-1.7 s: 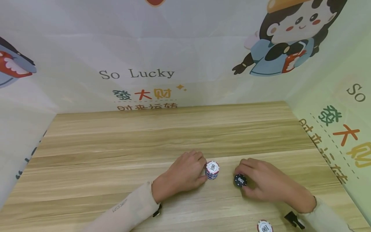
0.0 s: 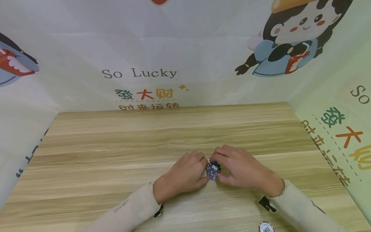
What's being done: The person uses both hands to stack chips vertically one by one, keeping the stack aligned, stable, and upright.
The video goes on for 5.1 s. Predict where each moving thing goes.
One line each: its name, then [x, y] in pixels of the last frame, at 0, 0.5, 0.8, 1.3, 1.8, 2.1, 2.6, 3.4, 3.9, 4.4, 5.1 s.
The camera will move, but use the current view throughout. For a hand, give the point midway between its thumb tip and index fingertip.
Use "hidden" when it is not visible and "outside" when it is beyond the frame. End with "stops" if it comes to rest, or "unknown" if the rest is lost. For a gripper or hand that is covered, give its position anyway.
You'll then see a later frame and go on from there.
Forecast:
white poker chip with red edge marks: [267, 229] [267, 229] [267, 229] [267, 229] [267, 229] [267, 229] [264, 227] [244, 199] [234, 182] [229, 171] [225, 162]
right hand: [207, 164] [208, 164] [218, 165] [238, 180] [248, 206] [250, 221] [250, 218] [235, 194] [226, 179] [221, 168] [218, 161]

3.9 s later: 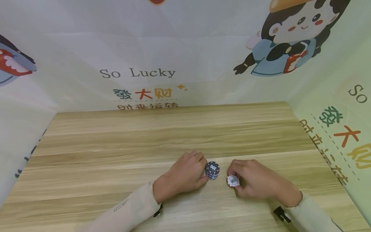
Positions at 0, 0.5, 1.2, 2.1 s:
white poker chip with red edge marks: [233, 181] [228, 170] [224, 162] [213, 166]
right hand: [225, 178] [220, 168] [216, 160] [208, 164]

